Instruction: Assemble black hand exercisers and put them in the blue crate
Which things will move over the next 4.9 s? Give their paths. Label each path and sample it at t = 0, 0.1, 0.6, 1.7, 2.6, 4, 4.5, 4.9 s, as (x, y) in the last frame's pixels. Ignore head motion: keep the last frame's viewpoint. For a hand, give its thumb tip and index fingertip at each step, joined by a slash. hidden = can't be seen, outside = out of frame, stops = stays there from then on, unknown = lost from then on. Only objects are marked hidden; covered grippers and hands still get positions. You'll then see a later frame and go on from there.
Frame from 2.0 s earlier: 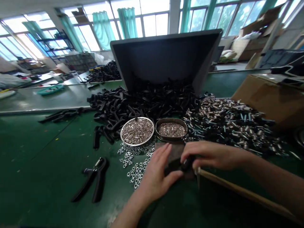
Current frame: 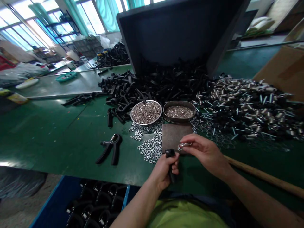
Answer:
black hand exerciser main handle: (171, 163) (174, 165) (183, 166) hidden (172, 158) (165, 151) (166, 150) (169, 146)
metal coil spring: (184, 146) (184, 147) (188, 154) (186, 146) (166, 141) (161, 137) (161, 135) hidden
adjusting screw with black knob: hidden hidden hidden hidden (188, 136) (173, 146) (173, 146) (172, 141)
left hand: (180, 155)/(178, 156) (183, 156)/(179, 157) (194, 173)/(188, 168) unknown
right hand: (183, 148)/(180, 144) (183, 149)/(180, 146) (192, 143)/(189, 141) (190, 133)/(190, 137) (192, 134)/(185, 130) (173, 147)/(173, 146) (174, 147)/(171, 141) (175, 137)/(173, 138)

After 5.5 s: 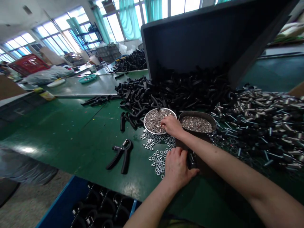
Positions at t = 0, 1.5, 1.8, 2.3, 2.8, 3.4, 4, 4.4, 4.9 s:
black hand exerciser main handle: (189, 158) (192, 161) (193, 162) (182, 164) (186, 169) (192, 164) (190, 161) (191, 160) (189, 157)
wooden-handled hammer: (301, 221) (301, 221) (301, 221) (301, 221) (301, 221) (301, 221) (246, 167) (247, 167) (254, 186)
metal coil spring: hidden (194, 151) (195, 151) (191, 148) (189, 148) (196, 152) (196, 152) (197, 152) (196, 147)
left hand: (200, 170)/(192, 156) (199, 171)/(194, 150) (198, 171)/(194, 151) (179, 147)/(184, 153) (183, 151)/(189, 155) (200, 174)/(195, 155) (198, 173)/(190, 156) (198, 174)/(190, 156) (204, 168)/(188, 153)
right hand: (162, 126)/(162, 128) (202, 130)/(201, 129) (200, 127)/(201, 128) (207, 135)/(207, 135) (196, 156)/(197, 157) (201, 156)/(200, 156) (246, 172)/(231, 161) (236, 165)/(221, 151) (246, 187)/(239, 172)

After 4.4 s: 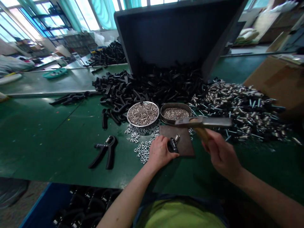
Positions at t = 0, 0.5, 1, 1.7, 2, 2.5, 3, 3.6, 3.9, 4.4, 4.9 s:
black hand exerciser main handle: (172, 146) (170, 144) (189, 160) (186, 162) (185, 167) (187, 167) (185, 167) (182, 170) (182, 172) (178, 159) (178, 159)
wooden-handled hammer: (207, 139) (216, 155) (240, 168) stops
black hooked exerciser handle: hidden hidden (122, 109) (137, 130) (162, 144) (172, 150) (169, 149) (169, 158) (170, 156) (164, 153) (164, 153)
metal coil spring: (177, 138) (175, 134) (178, 136) (183, 140) (182, 140) (185, 142) (179, 143) (180, 149) (179, 151) (174, 141) (174, 141)
adjusting screw with black knob: (175, 148) (176, 143) (183, 146) (194, 150) (197, 153) (198, 157) (192, 153) (187, 152) (185, 151) (182, 150) (182, 150)
left hand: (178, 156)/(170, 142) (181, 149)/(169, 139) (137, 111)/(135, 108) (143, 130)/(143, 131) (173, 151)/(168, 145) (194, 169)/(179, 147) (184, 158)/(177, 148) (185, 169)/(169, 142) (184, 169)/(173, 142) (143, 121)/(142, 119) (142, 115)/(141, 115)
right hand: (202, 141)/(192, 132) (212, 158)/(208, 148) (184, 145)/(183, 144) (183, 148)/(181, 147) (186, 150)/(181, 149) (186, 152)/(183, 154) (187, 154)/(183, 151) (174, 152)/(177, 156) (175, 150)/(175, 153) (153, 119)/(153, 120) (150, 113)/(149, 113)

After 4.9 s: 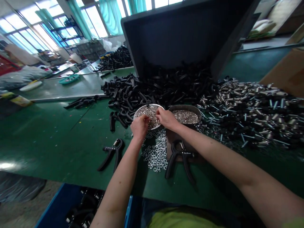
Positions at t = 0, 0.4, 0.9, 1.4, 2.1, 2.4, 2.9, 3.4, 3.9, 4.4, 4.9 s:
black hand exerciser main handle: (187, 165) (187, 165) (187, 165) (187, 165) (187, 165) (186, 168) (177, 157) (175, 152) stops
wooden-handled hammer: (264, 182) (264, 182) (259, 177) (254, 172) (231, 181) (226, 169) (251, 178) (235, 164) stops
black hooked exerciser handle: (171, 160) (171, 160) (171, 160) (178, 152) (175, 154) (176, 155) (179, 153) (190, 154) (188, 159) stops
adjusting screw with black knob: (191, 155) (191, 155) (191, 155) (191, 155) (193, 155) (195, 161) (184, 152) (172, 143) stops
left hand: (148, 118)/(148, 118) (164, 143)/(164, 142) (177, 150)/(177, 150) (181, 153)/(183, 152) (176, 158)/(174, 151) (177, 159)/(176, 153) (180, 156)/(182, 151) (195, 167)/(187, 151) (180, 117)/(181, 116) (180, 115)/(181, 116) (174, 132)/(172, 135)
right hand: (157, 116)/(156, 115) (183, 136)/(179, 137) (182, 142)/(179, 140) (229, 162)/(231, 162) (220, 160)/(212, 155) (216, 164)/(202, 150) (231, 169)/(224, 157) (192, 121)/(194, 121) (192, 115)/(190, 116) (191, 134)/(190, 135) (187, 138)/(186, 138)

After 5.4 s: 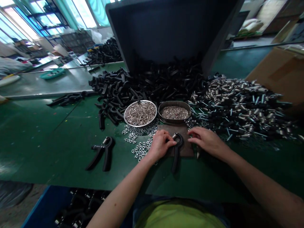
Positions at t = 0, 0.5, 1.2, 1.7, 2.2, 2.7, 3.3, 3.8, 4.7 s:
black hand exerciser main handle: (170, 148) (172, 147) (172, 147) (170, 148) (150, 141) (93, 157) stops
wooden-handled hammer: (216, 157) (220, 147) (199, 141) (198, 151) (207, 152) (217, 157) (243, 168) stops
black hooked exerciser handle: (177, 153) (178, 153) (179, 153) (178, 156) (156, 148) (107, 153) stops
metal coil spring: (174, 136) hidden hidden (173, 138) (153, 132) (128, 135) (99, 139) stops
black hand exerciser main handle: hidden hidden hidden hidden hidden hidden (162, 92) (128, 135) (148, 136)
metal coil spring: hidden hidden hidden hidden hidden hidden hidden (208, 107) (194, 135)
left hand: (176, 142)/(173, 143) (176, 142)/(172, 141) (175, 145)/(169, 139) (167, 150)/(165, 148) (147, 143)/(145, 143) (116, 127)/(115, 127) (163, 91)/(163, 89) (133, 133)/(132, 130) (144, 137)/(150, 133)
right hand: (190, 139)/(189, 136) (221, 149)/(215, 142) (199, 141)/(192, 136) (200, 153)/(190, 144) (209, 156)/(201, 143) (224, 161)/(216, 156) (214, 128)/(209, 128) (204, 110)/(210, 113) (193, 137)/(192, 133)

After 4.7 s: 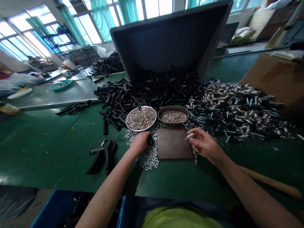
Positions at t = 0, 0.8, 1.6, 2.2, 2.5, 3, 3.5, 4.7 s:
black hand exerciser main handle: (149, 139) (166, 157) (179, 157) (168, 157) (171, 159) (171, 154) (162, 156) (162, 152)
metal coil spring: (190, 136) (176, 147) (180, 147) (169, 141) (175, 143) (173, 144) (158, 139) (156, 138)
adjusting screw with black knob: hidden hidden hidden hidden hidden hidden (197, 114) (170, 146)
left hand: (145, 141)/(150, 137) (169, 156)/(172, 152) (192, 165)/(187, 160) (171, 142)/(174, 151) (174, 142)/(179, 152) (173, 146)/(175, 155) (158, 138)/(163, 147) (160, 143)/(162, 147)
right hand: (189, 138)/(189, 135) (173, 148)/(172, 146) (178, 147)/(176, 146) (184, 137)/(183, 138) (176, 148)/(176, 149) (184, 125)/(182, 127) (196, 117)/(195, 114) (167, 147)/(168, 147)

